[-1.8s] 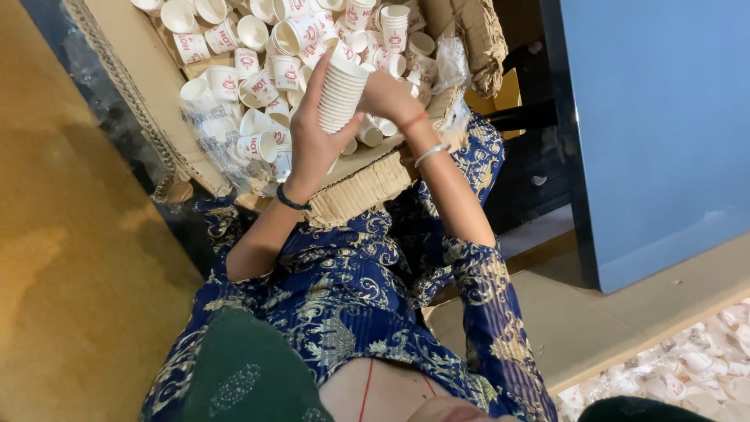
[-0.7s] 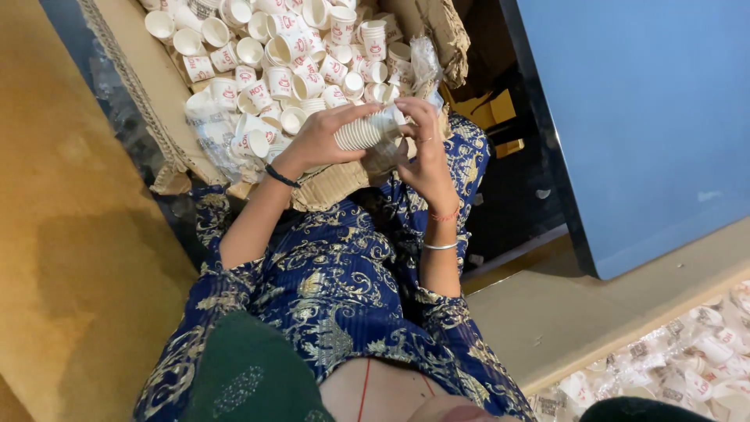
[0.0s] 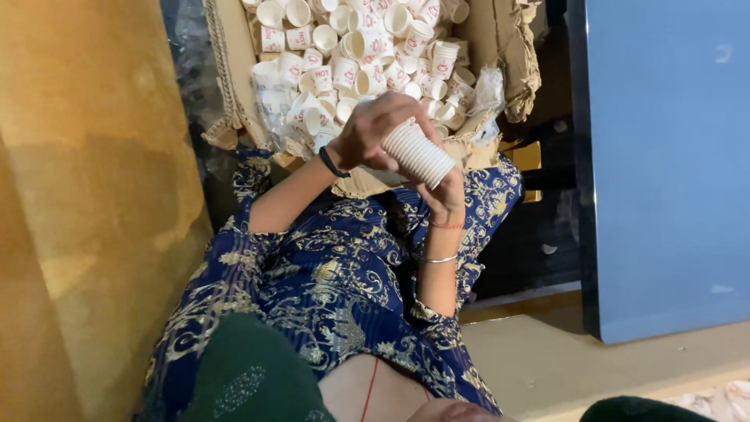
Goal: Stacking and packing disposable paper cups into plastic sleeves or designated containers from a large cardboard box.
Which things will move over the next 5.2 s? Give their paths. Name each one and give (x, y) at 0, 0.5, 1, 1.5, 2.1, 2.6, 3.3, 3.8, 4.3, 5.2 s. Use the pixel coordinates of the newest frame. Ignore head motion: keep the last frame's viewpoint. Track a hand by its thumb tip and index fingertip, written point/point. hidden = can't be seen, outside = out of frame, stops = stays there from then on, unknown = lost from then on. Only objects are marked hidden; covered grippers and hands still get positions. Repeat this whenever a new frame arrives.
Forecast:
tall stack of paper cups: (417, 154) (517, 130) (550, 125) (487, 147) (497, 142) (452, 160) (445, 134) (431, 135) (429, 132) (433, 125)
clear plastic sleeve: (275, 105) (275, 105) (322, 95) (438, 87) (413, 104) (445, 94) (455, 60) (456, 63) (468, 75) (468, 82)
left hand: (403, 154)/(416, 101) (284, 73)/(284, 70) (321, 37)/(318, 41) (422, 79)/(421, 89) (368, 161)/(382, 121) (413, 100)/(414, 98) (419, 98)/(423, 94) (413, 90)/(416, 92) (415, 100)/(412, 82) (415, 92)/(408, 87)
right hand: (437, 147)/(418, 113) (544, 160)/(544, 117) (555, 163)/(561, 129) (524, 176)/(510, 128) (521, 166)/(516, 130) (478, 174)/(459, 144) (448, 155)/(453, 122) (426, 166)/(445, 112) (426, 169)/(441, 115) (433, 158)/(448, 110)

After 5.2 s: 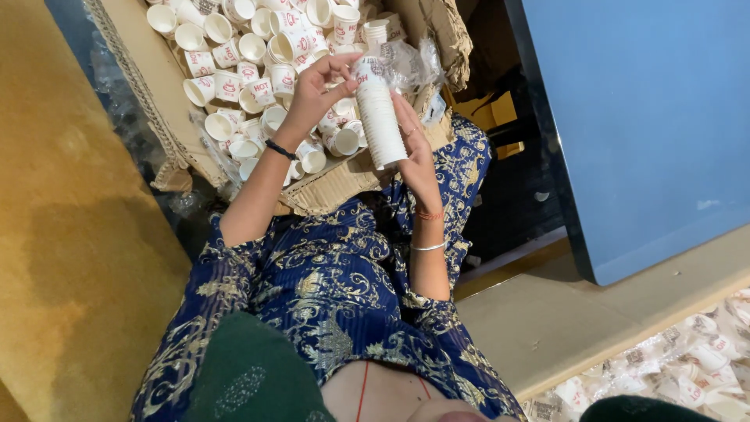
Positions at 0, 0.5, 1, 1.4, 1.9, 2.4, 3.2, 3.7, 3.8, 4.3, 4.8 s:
tall stack of paper cups: (379, 114) (382, 108) (359, 102) (379, 109) (374, 115) (399, 116) (391, 112) (399, 115) (406, 115) (674, 194) (647, 147)
clear plastic sleeve: (393, 66) (363, 73) (348, 83) (374, 99) (371, 109) (399, 119) (391, 110) (402, 112) (408, 110) (674, 194) (647, 147)
left hand: (354, 84)/(346, 80) (358, 113)/(357, 109) (377, 145)/(379, 141) (419, 172)/(414, 167) (430, 197)/(425, 191) (389, 146)/(379, 113) (385, 158)/(375, 109) (379, 144)/(379, 131) (383, 145)/(381, 128) (389, 170)/(397, 175) (388, 189)/(394, 194)
right hand: (387, 148)/(389, 96) (397, 131)/(400, 109) (378, 137)/(392, 98) (399, 145)/(419, 111) (402, 147)/(411, 126) (409, 146)/(417, 144) (397, 154)/(411, 142) (410, 139)/(424, 108) (413, 143)/(431, 108) (618, 172)/(682, 213) (633, 162)/(707, 204)

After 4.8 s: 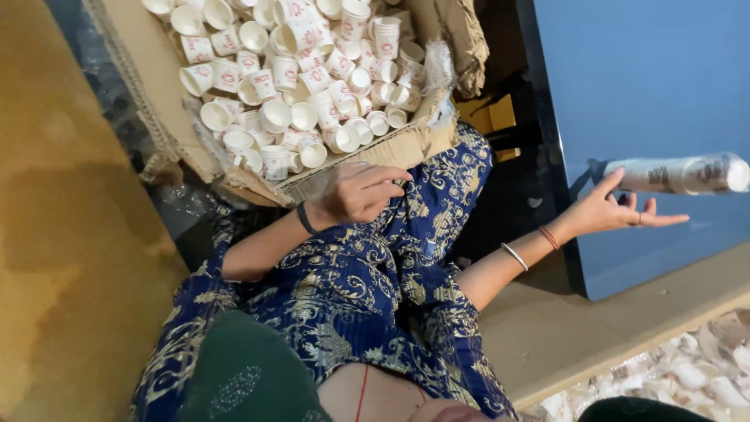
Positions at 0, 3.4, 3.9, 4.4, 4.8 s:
left hand: (385, 184)/(390, 189) (142, 61)/(120, 59) (136, 138)/(116, 141) (235, 217)/(220, 222) (198, 208)/(184, 200)
right hand: (618, 173)/(685, 216) (688, 281)/(721, 264) unknown

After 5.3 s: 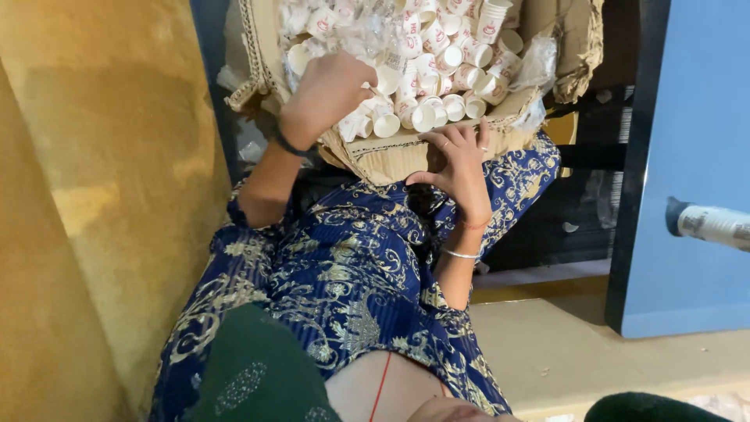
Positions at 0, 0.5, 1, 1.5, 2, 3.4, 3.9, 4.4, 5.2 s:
short stack of paper cups: hidden hidden (460, 129) (478, 142) (472, 145) (460, 136) (458, 140) (462, 136) (444, 107)
short stack of red-printed cups: (492, 18) (492, 18) (492, 18) (492, 18) (492, 18) (492, 18) (492, 18) (492, 18) (492, 122)
left hand: (371, 94)/(370, 86) (365, 88)/(364, 82) (443, 146)/(477, 98) (448, 129)/(482, 119) (441, 129)/(490, 108) (442, 129)/(478, 112) (452, 142)/(478, 121) (452, 154)/(475, 121) (431, 118)/(455, 89)
right hand: (405, 182)/(423, 136) (404, 168)/(425, 153) (466, 126)/(487, 110) (498, 147)/(501, 140) (494, 155)/(497, 138) (514, 156)/(516, 146) (505, 150)/(511, 146) (529, 19)/(536, 31) (506, 124)/(509, 118)

